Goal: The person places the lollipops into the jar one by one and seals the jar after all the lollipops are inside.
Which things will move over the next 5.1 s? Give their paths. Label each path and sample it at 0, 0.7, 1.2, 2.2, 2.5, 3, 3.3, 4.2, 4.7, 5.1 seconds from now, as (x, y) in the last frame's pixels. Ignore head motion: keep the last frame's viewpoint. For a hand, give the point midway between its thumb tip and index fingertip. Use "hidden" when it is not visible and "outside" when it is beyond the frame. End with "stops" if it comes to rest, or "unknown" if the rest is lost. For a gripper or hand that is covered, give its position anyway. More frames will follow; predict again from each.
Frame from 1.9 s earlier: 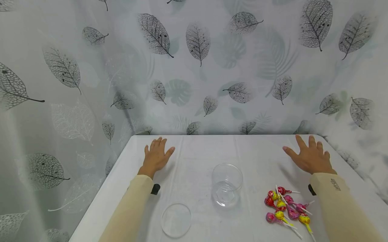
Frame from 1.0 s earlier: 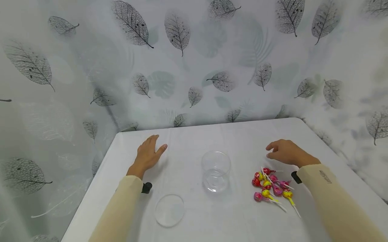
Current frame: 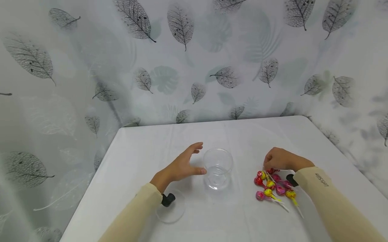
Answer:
yellow lollipop: (270, 183) (266, 174) (261, 166) (226, 160) (225, 164) (227, 172) (222, 185) stops
left hand: (206, 156) (217, 163) (220, 163) (224, 163) stops
right hand: (266, 170) (265, 162) (264, 151) (236, 148) (233, 153) (229, 162) (227, 162) (280, 163) (283, 172) (282, 170)

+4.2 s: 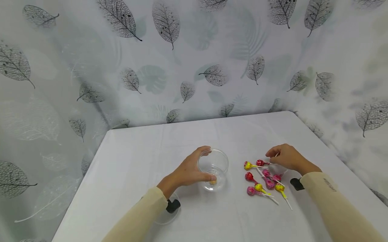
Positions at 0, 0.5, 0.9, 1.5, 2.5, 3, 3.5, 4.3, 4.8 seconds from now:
red lollipop: (261, 163) (261, 163) (260, 162) (260, 157) (254, 150) (249, 148) (241, 146) (233, 148) (228, 152)
right hand: (268, 159) (272, 166) (271, 165) (269, 155) (264, 146) (260, 143) (253, 141) (245, 142) (239, 145)

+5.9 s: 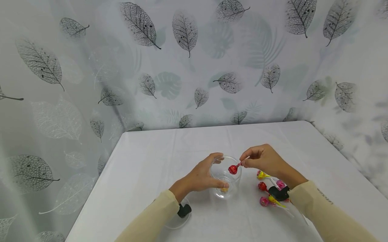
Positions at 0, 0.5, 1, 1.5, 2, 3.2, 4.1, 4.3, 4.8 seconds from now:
red lollipop: (233, 169) (233, 171) (230, 182) stops
yellow lollipop with red logo: (261, 175) (261, 175) (261, 175) (261, 175) (261, 175) (261, 175) (267, 172) (266, 170) (261, 166)
right hand: (243, 162) (241, 164) (240, 163) (247, 159) (262, 162) (275, 180) (274, 167) (274, 165) (269, 161)

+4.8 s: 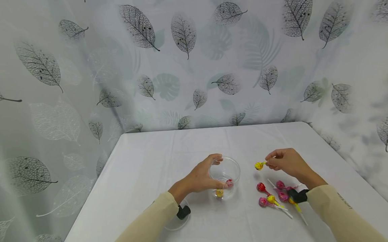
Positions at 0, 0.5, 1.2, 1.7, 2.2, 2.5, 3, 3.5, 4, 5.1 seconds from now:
yellow lollipop with red logo: (259, 166) (254, 163) (247, 156) (242, 157) (236, 162) (234, 165) (232, 170) (232, 172) (230, 193) (230, 193)
right hand: (268, 161) (264, 158) (258, 152) (254, 151) (248, 156) (245, 159) (243, 164) (241, 165) (241, 160) (270, 170)

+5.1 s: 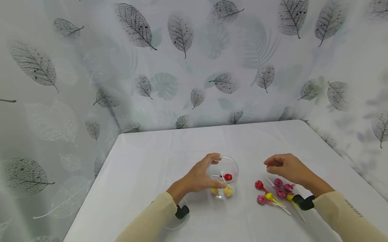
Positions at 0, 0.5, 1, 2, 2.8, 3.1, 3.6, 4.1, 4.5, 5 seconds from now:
pink lollipop: (278, 182) (278, 182) (278, 182) (278, 185) (277, 178) (272, 173) (263, 167) (259, 162) (252, 160) (244, 160)
right hand: (267, 168) (282, 178) (286, 185) (287, 188) (283, 175) (279, 170) (271, 165) (267, 159) (261, 157) (252, 156)

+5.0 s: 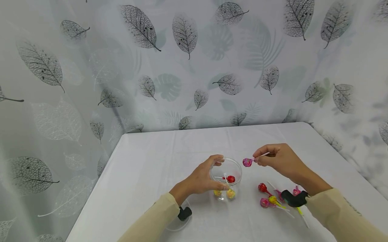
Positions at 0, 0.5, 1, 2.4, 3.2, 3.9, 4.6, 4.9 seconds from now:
pink lollipop: (247, 162) (240, 165) (236, 168) (235, 187) stops
right hand: (256, 158) (248, 161) (244, 164) (247, 162) (265, 171) (269, 184) (270, 194) (270, 195)

